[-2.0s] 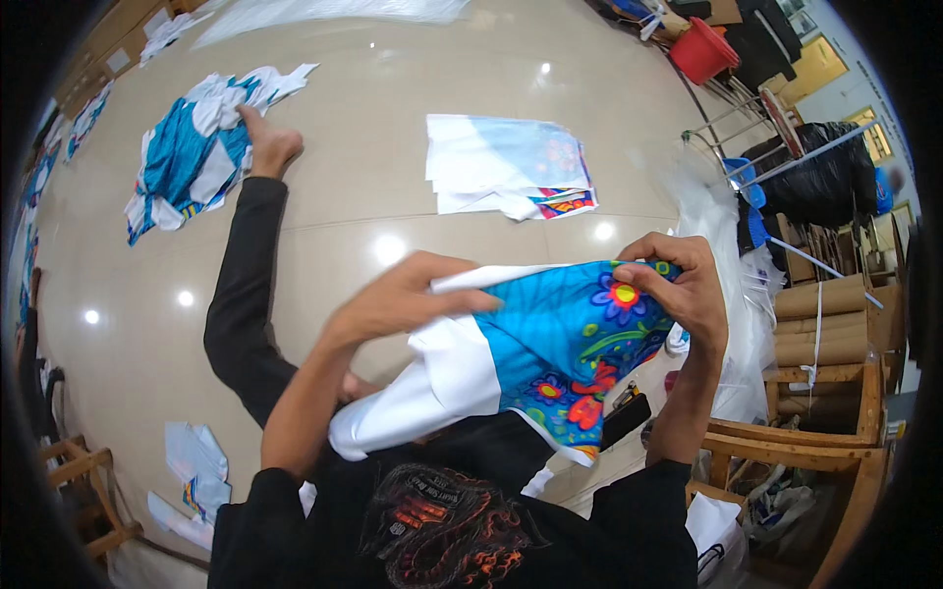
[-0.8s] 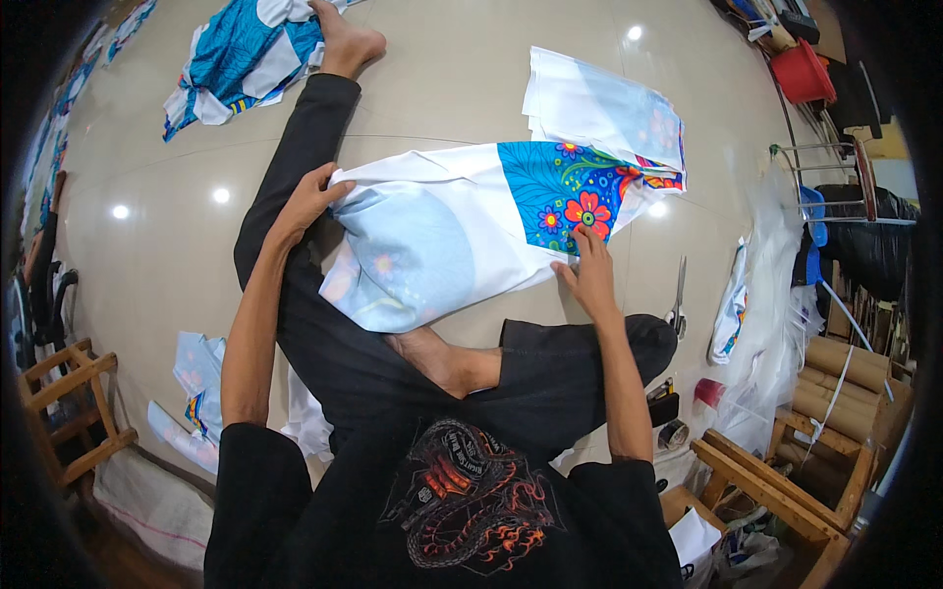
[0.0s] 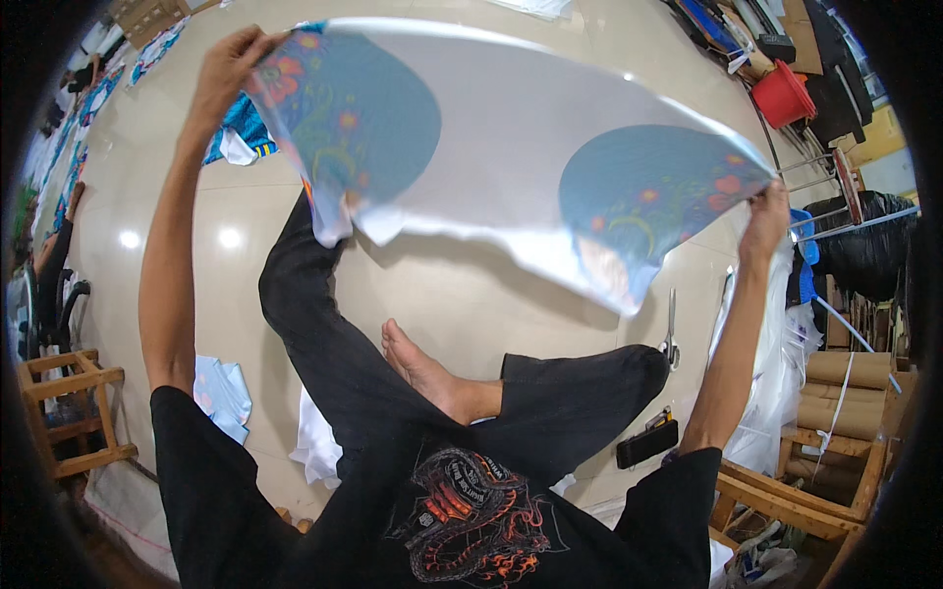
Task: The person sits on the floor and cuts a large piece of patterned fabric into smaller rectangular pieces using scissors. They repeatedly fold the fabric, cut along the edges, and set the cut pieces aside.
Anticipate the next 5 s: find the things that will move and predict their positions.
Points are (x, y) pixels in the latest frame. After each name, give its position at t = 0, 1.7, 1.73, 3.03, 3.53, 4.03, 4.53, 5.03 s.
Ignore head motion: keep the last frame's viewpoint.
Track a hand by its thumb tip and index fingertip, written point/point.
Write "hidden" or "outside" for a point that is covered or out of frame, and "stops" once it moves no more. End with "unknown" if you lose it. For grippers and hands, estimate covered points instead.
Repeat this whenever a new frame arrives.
white fabric with blue floral print: (501, 155) (468, 238) (473, 232) (450, 136) (504, 205) (494, 181) (486, 219) (490, 224)
left hand: (274, 39)/(265, 54) (331, 119)/(317, 122) (330, 111)/(317, 113) (175, 101)/(161, 108) (316, 101)/(309, 94) (323, 120)/(315, 119) (307, 236)/(312, 217) (411, 229)/(408, 193)
right hand: (776, 181)/(765, 170) (628, 191)/(633, 192) (633, 186)/(638, 187) (696, 202)/(697, 202) (708, 185)/(707, 186) (685, 185)/(685, 187) (670, 267)/(670, 264) (666, 335)/(669, 335)

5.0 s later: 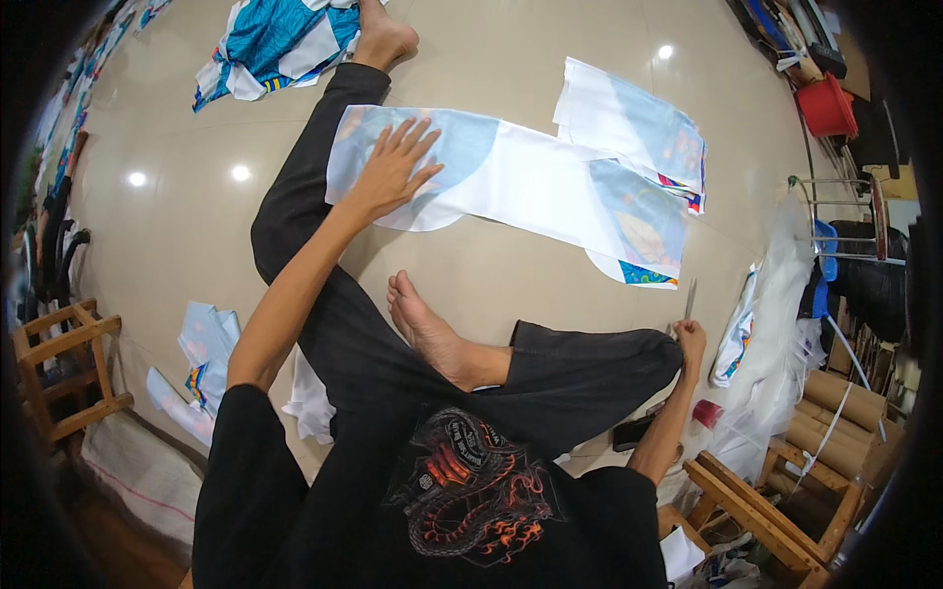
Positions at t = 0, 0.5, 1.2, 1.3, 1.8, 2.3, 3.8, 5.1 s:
white fabric with blue floral print: (516, 180) (503, 192) (500, 203) (501, 202) (501, 200) (497, 201) (485, 196) (582, 149)
white-handled scissors: (688, 312) (681, 343) (709, 333) (672, 331) (470, 280) (458, 261) (478, 176) (686, 303)
left hand: (428, 177)/(428, 136) (425, 206)/(421, 163) (452, 210)/(444, 164) (450, 207)/(441, 162) (450, 204)/(438, 160) (453, 213)/(434, 158) (450, 220)/(432, 158) (501, 126)/(534, 109)
right hand: (679, 320)/(682, 321) (676, 364)/(685, 359) (710, 345)/(707, 326) (686, 347)/(678, 318) (485, 298)/(475, 287) (466, 281)/(471, 269) (483, 188)/(484, 187) (661, 221)/(652, 209)

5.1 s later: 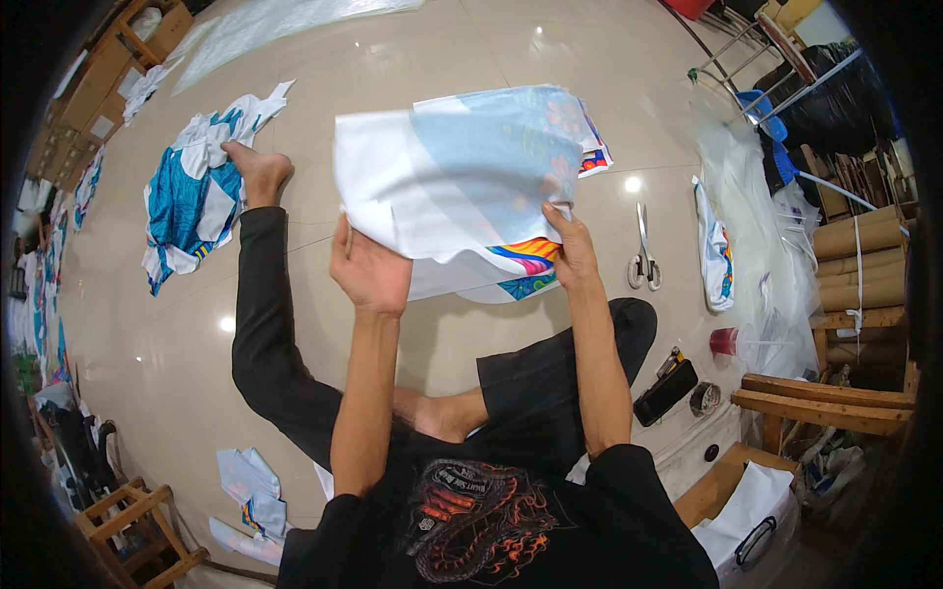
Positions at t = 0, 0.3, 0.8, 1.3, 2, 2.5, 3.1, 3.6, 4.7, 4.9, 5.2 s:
white fabric with blue floral print: (457, 180) (473, 241) (471, 241) (477, 244) (508, 119) stops
white fabric with blue floral print: (715, 253) (715, 253) (715, 253) (715, 253) (721, 261) (712, 184) (351, 339) (399, 275) (314, 194) (330, 232) (369, 266)
left hand: (343, 220)/(368, 186) (402, 259)/(403, 247) (396, 258)/(386, 233) (389, 241)/(388, 241) (419, 196)/(414, 184) (421, 276)/(422, 250) (205, 342)/(226, 272) (194, 249)/(190, 251) (141, 255)/(139, 225) (146, 343)/(139, 314) (222, 395)/(212, 359)
right hand: (549, 204)/(542, 195) (552, 233)/(565, 239) (557, 232)/(574, 220) (565, 222)/(574, 215) (691, 199)/(706, 196) (726, 148)/(716, 144) (423, 366)/(415, 345) (574, 184)/(564, 159) (657, 178)/(644, 149) (642, 238)/(626, 207) (576, 301)/(569, 275)

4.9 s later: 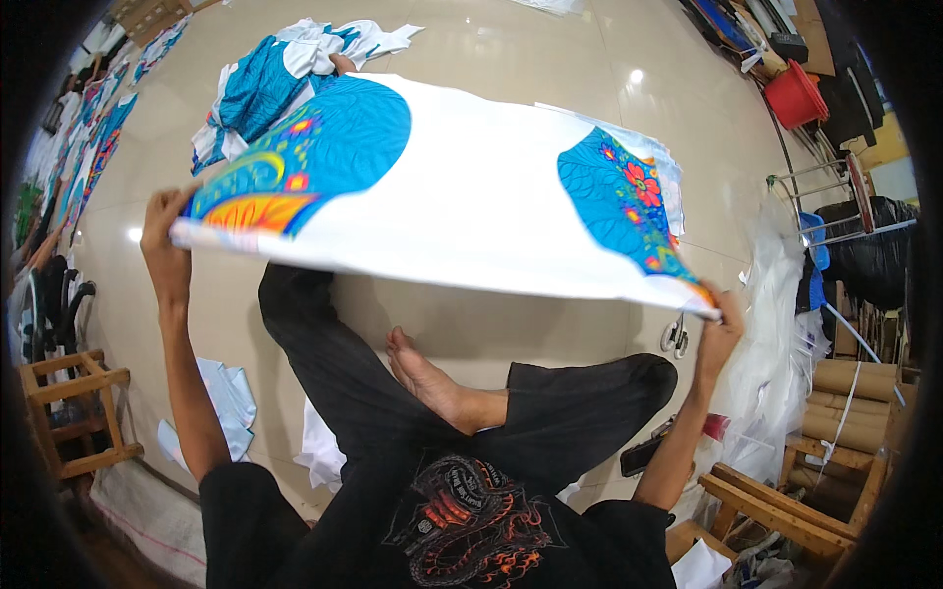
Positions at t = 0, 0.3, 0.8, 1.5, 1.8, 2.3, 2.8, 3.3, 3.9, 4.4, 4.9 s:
white fabric with blue floral print: (471, 191) (453, 234) (446, 238) (440, 170) (427, 164) (435, 202) (455, 209) (461, 211) (437, 225) (410, 226) (399, 218)
white-handled scissors: (676, 333) (676, 333) (676, 333) (676, 333) (676, 333) (676, 333) (676, 333) (676, 333) (685, 320) (437, 346) (415, 295)
left hand: (188, 216)/(195, 182) (240, 304)/(246, 263) (321, 144)/(323, 122) (281, 110)/(283, 106) (257, 164)/(259, 152) (313, 210)/(307, 178) (377, 238)/(360, 198) (438, 229)/(433, 188) (428, 242)/(417, 207) stops
right hand: (706, 313)/(705, 282) (624, 344)/(626, 319) (594, 188)/(594, 172) (638, 146)/(638, 140) (646, 198)/(646, 194) (577, 279)/(589, 254) (586, 289)/(599, 259) (682, 350)/(693, 344) (682, 329)/(704, 316) (479, 353)/(474, 333) (439, 307)/(454, 289)

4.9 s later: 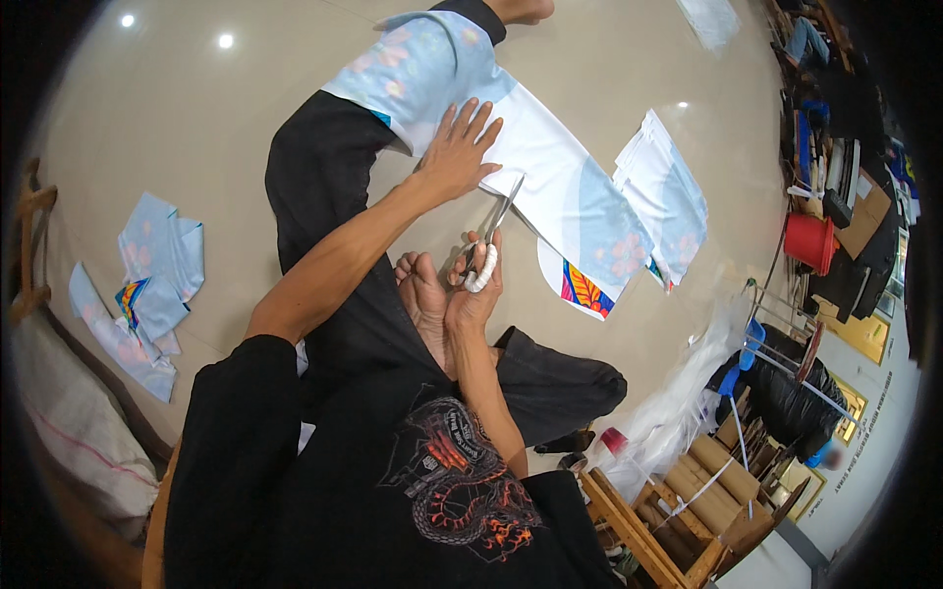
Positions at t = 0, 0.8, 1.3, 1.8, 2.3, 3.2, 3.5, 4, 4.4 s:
white fabric with blue floral print: (516, 147) (508, 136) (513, 134) (504, 125) (447, 80) (509, 120) (509, 120) (486, 104) (684, 309)
cut floral fabric piece with orange leaf: hidden hidden hidden hidden (576, 201) (590, 218) (675, 212) (667, 224) (667, 224)
white-handled scissors: (489, 240) (501, 200) (509, 178) (522, 153) (597, 216) (644, 351) stops
left hand: (495, 165)/(499, 121) (493, 165)/(495, 117) (493, 165)/(496, 117) (492, 166)/(494, 116) (488, 161)/(486, 113) (562, 141)/(565, 125) (672, 136)/(681, 125) (515, 156)/(504, 112) (649, 222)/(651, 227)
right hand: (479, 247)/(493, 231) (485, 227)/(498, 214) (497, 201)/(510, 191) (513, 176)/(524, 169) (584, 212)/(602, 210) (635, 261)/(638, 258) (713, 261)/(717, 252) (630, 323)/(639, 319) (605, 298)/(596, 284)

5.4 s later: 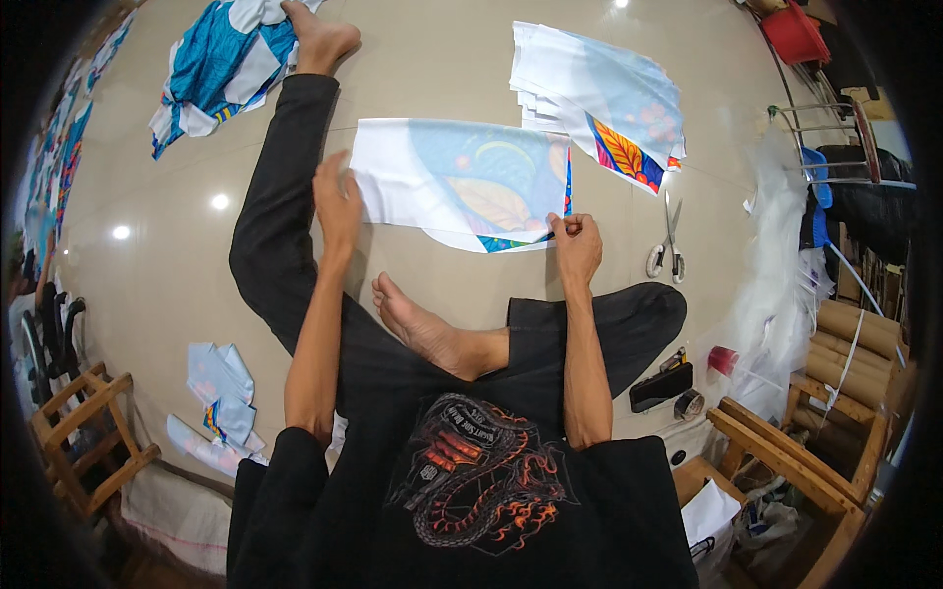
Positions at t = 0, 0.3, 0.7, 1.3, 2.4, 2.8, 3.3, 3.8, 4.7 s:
white fabric with blue floral print: (464, 180) (456, 183) (460, 186) (466, 191) (464, 200) (465, 200) (468, 197) (437, 170) (432, 137)
left hand: (346, 177)/(340, 150) (483, 263)/(494, 255) (381, 157)/(379, 154) (377, 207)/(374, 177) (375, 224)/(361, 184) (375, 223)/(362, 184) (467, 163)/(440, 126) (449, 131)/(424, 95) (412, 187)/(406, 160)
right hand: (557, 218)/(568, 222) (553, 208)/(561, 214) (584, 172)/(579, 158) (572, 224)/(575, 201) (573, 234)/(573, 206) (570, 237)/(574, 210) (598, 249)/(604, 237) (674, 261)/(697, 251) (680, 266)/(700, 235)

